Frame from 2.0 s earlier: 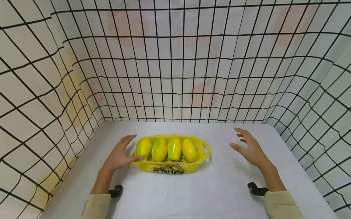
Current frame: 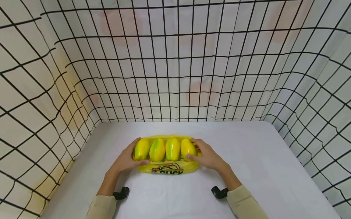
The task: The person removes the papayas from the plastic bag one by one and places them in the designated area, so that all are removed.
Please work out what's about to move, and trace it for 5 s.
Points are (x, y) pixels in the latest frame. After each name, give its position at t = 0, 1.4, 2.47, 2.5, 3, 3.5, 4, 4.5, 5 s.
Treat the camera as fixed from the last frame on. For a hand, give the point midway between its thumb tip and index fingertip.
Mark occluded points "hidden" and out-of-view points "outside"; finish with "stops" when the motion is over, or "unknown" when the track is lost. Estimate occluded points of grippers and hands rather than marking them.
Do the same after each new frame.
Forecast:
yellow papaya: (188, 150) (188, 149) (196, 145) (197, 145) (204, 144) (212, 144) (217, 144) (215, 149) (215, 152)
right hand: (191, 146) (188, 148) (198, 146) (198, 145) (205, 145) (213, 144) (219, 143) (216, 148) (216, 150)

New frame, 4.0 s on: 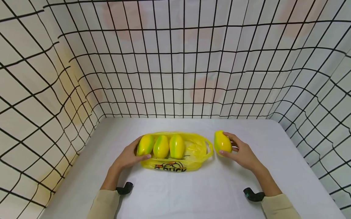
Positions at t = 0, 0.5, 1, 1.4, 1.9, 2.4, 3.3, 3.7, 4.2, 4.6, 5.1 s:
yellow papaya: (222, 143) (220, 148) (220, 151) stops
right hand: (223, 142) (220, 146) (220, 149) (221, 150) (222, 150) (222, 149) (229, 142) (227, 139) (219, 138) (211, 138) (201, 140)

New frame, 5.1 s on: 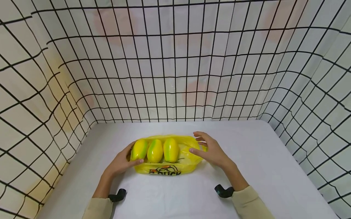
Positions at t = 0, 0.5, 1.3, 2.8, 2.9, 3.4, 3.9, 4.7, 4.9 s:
yellow papaya with green stripe: (171, 150) (171, 150) (171, 150) (171, 150) (171, 150) (172, 149) (176, 148) (184, 147) (185, 147)
right hand: (194, 141) (186, 143) (176, 145) (171, 147) (171, 147) (173, 146) (176, 145) (184, 144) (185, 144)

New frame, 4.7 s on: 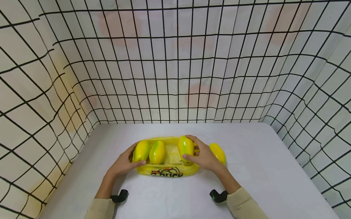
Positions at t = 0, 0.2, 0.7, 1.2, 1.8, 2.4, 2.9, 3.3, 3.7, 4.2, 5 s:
yellow papaya with green stripe: (186, 148) (187, 148) (192, 145) (199, 143) (208, 141) (219, 140) (227, 142) (232, 144) (233, 147) (232, 151) (230, 153)
right hand: (187, 146) (187, 146) (194, 143) (200, 140) (212, 137) (222, 137) (230, 138) (234, 139) (235, 142) (233, 145) (230, 148)

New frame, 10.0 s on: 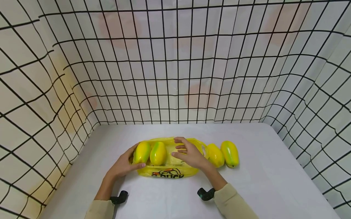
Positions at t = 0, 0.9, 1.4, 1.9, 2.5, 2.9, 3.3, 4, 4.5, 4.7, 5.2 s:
yellow papaya with green stripe: (158, 154) (158, 154) (158, 154) (157, 153) (159, 153) (161, 152) (164, 151) (170, 150) (174, 150) (174, 150) (178, 149)
right hand: (176, 146) (167, 148) (163, 149) (159, 150) (159, 151) (162, 150) (165, 149) (171, 148) (174, 147) (176, 146) (179, 145)

